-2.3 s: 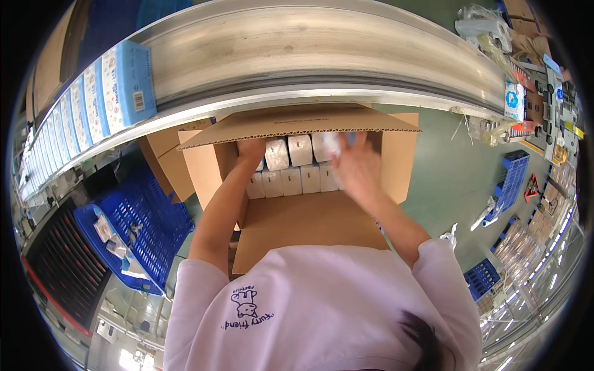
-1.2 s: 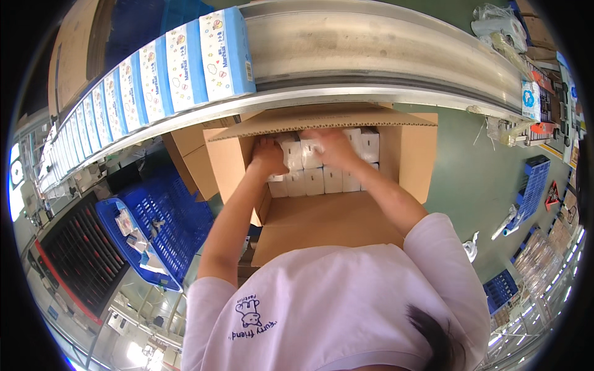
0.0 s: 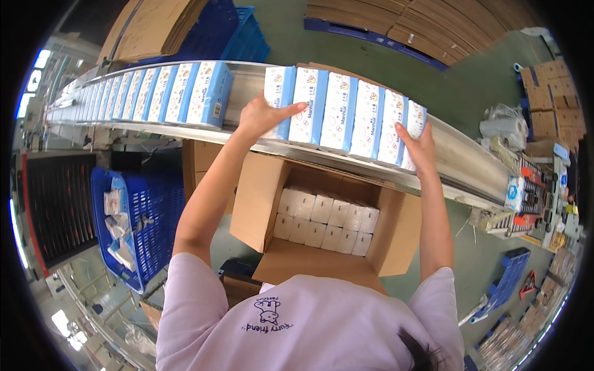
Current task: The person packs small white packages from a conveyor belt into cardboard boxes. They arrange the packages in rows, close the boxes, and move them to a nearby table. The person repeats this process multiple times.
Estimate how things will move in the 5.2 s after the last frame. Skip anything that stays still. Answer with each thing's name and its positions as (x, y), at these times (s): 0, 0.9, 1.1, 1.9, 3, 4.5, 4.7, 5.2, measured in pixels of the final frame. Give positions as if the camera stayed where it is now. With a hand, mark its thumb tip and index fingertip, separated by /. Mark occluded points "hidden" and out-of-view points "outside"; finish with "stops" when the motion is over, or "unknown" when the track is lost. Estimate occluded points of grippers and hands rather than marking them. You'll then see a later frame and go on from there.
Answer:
row of six tissue packs: (345, 113) (333, 200) (325, 200) (313, 187) stops
row of six tissue packs: (165, 93) (165, 93) (165, 93) (249, 102) (307, 256) (291, 256) stops
row of six tissue packs: hidden hidden hidden (124, 103) (124, 103) (314, 173) (304, 240) (296, 224)
left hand: (305, 109)/(282, 97) (313, 219)/(324, 179) (316, 198)/(318, 173) (190, 105)/(170, 92) (284, 228)/(269, 226) (239, 204)/(217, 151) (258, 225)/(236, 194) (287, 204)/(274, 197)
right hand: (396, 126)/(416, 120) (347, 222)/(352, 188) (337, 208)/(346, 183) (361, 177)/(366, 175) (340, 244)/(354, 247) (387, 230)/(457, 213) (352, 254)/(399, 233) (332, 220)/(344, 211)

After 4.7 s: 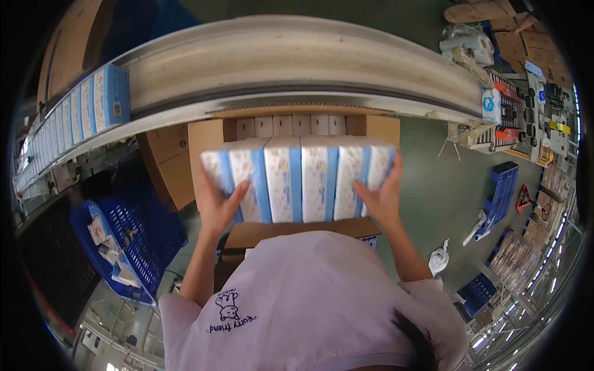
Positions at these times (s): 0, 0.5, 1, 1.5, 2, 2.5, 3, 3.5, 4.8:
brown cardboard box: (295, 176) (295, 176) (295, 176) (295, 176) (295, 176) (295, 176) (295, 176) (268, 187) (288, 166)
row of six tissue packs: (299, 181) (284, 171) (264, 182) (264, 182) (264, 182) (264, 182) (264, 182) (264, 182) hidden
row of six tissue packs: (84, 109) (84, 109) (105, 105) (241, 63) (285, 170) (283, 158) (271, 144) (263, 148) hidden
left hand: (245, 181)/(212, 157) (268, 152)/(252, 151) (74, 125)/(62, 134) (191, 76)/(167, 69) (241, 198)/(194, 162) (267, 194)/(265, 139) (253, 152)/(229, 149) (197, 184)/(198, 162) (143, 192)/(136, 187)
right hand: (353, 184)/(395, 151) (320, 156)/(329, 144) (322, 45)/(320, 40) (313, 49)/(337, 41) (366, 187)/(411, 155) (322, 196)/(310, 144) (304, 139)/(329, 132) (328, 205)/(335, 177) (368, 155)/(369, 152)

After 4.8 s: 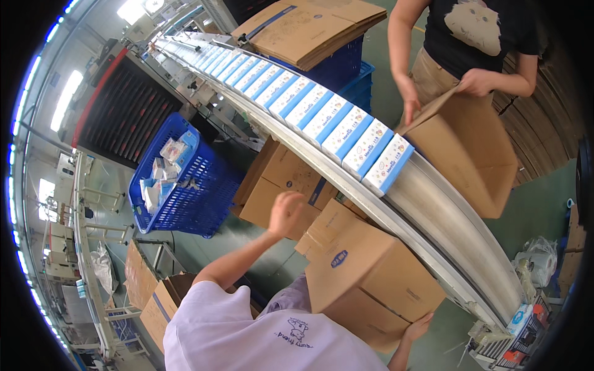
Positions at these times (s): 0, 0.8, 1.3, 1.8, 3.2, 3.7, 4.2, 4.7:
brown cardboard box: (371, 283) (340, 266) (323, 252) (316, 242) (306, 314) (334, 325) (405, 311) (487, 265)
single tissue pack: hidden (228, 61) (211, 48) (128, 73) hidden hidden hidden hidden
left hand: (301, 206)/(301, 197) (222, 73)/(220, 63) (204, 63)/(199, 46) (127, 96)/(120, 79) (329, 248)/(323, 251) (376, 298)/(373, 280) (431, 258)/(422, 250) (468, 243)/(459, 229)
right hand: (433, 313)/(430, 312) (398, 289)/(401, 293) (382, 273)/(389, 280) (379, 261)/(381, 271) outside/(347, 363) outside/(306, 364) (392, 367)/(393, 357) (519, 266)/(516, 274)

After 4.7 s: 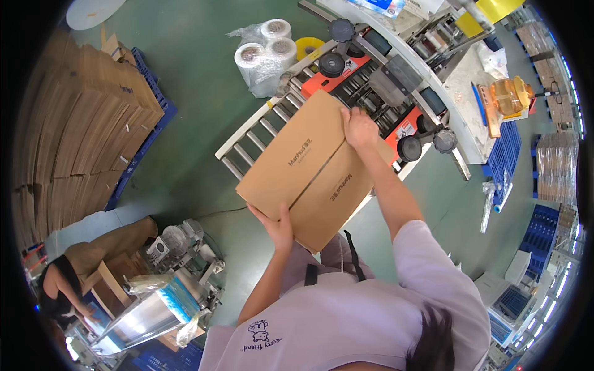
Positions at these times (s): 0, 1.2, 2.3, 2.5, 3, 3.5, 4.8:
brown cardboard box: (314, 172) (360, 114) hidden hidden hidden hidden hidden
left hand: (268, 204)/(255, 200) (307, 322)/(303, 323) outside outside outside outside outside
right hand: (345, 112)/(356, 114) (345, 128)/(333, 118) (241, 305)/(241, 298) (222, 317)/(221, 312) (208, 354)/(207, 350) (207, 370)/(207, 365) outside

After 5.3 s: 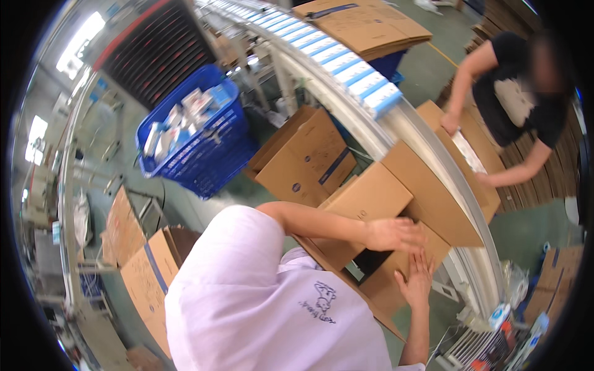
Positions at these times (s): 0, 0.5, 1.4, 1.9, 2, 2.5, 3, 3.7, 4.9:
brown cardboard box: (390, 232) (391, 231) (392, 223) (370, 213) (369, 212) (362, 211) stops
left hand: (399, 239)/(417, 237) (418, 214)/(438, 197) (378, 194)/(372, 176) (328, 163)/(322, 155) (335, 175)/(330, 154) (305, 184)/(317, 159) (310, 188)/(323, 164) (307, 200)/(318, 175) (316, 188)/(327, 155)
right hand: (402, 275)/(414, 253) (419, 262)/(439, 252) (349, 208)/(356, 203) (414, 271)/(427, 269) (411, 270)/(422, 269) (418, 263)/(413, 265) (399, 253)/(414, 258) (396, 256)/(412, 250) (389, 250)/(409, 244)

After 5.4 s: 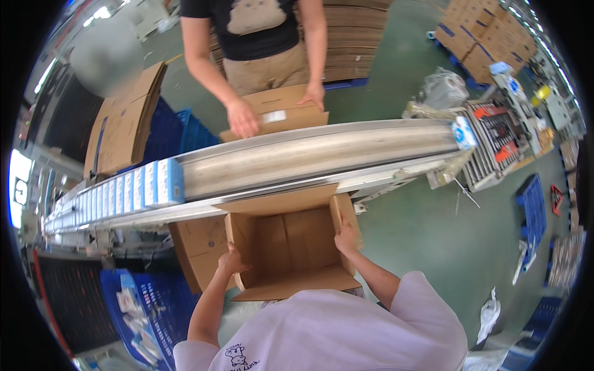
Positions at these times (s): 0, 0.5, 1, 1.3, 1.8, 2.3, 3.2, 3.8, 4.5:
brown cardboard box: (290, 243) (286, 244) (267, 254) stops
row of six tissue packs: hidden (140, 190) (140, 190) (163, 187) (210, 176) (222, 204) (292, 276) (274, 273) (274, 273)
single tissue pack: hidden hidden (113, 199) (126, 195) (151, 189) (151, 189) (151, 189) (217, 175) (280, 180)
row of five tissue packs: hidden hidden hidden hidden (115, 199) (115, 199) (115, 199) (153, 193) (194, 200)
left hand: (248, 268)/(225, 242) (244, 282)/(233, 261) (135, 211)/(128, 207) (135, 185)/(128, 197) (184, 179)/(166, 179) (195, 230)/(166, 207) (282, 292)/(285, 269) (136, 196)/(123, 200) (185, 224)/(164, 202)
right hand: (340, 231)/(345, 209) (341, 230)/(347, 209) (258, 159)/(256, 154) (246, 166)/(248, 161) (259, 154)/(278, 144) (296, 208)/(344, 166) (315, 286)/(305, 263) (216, 170)/(231, 151) (299, 203)/(337, 161)

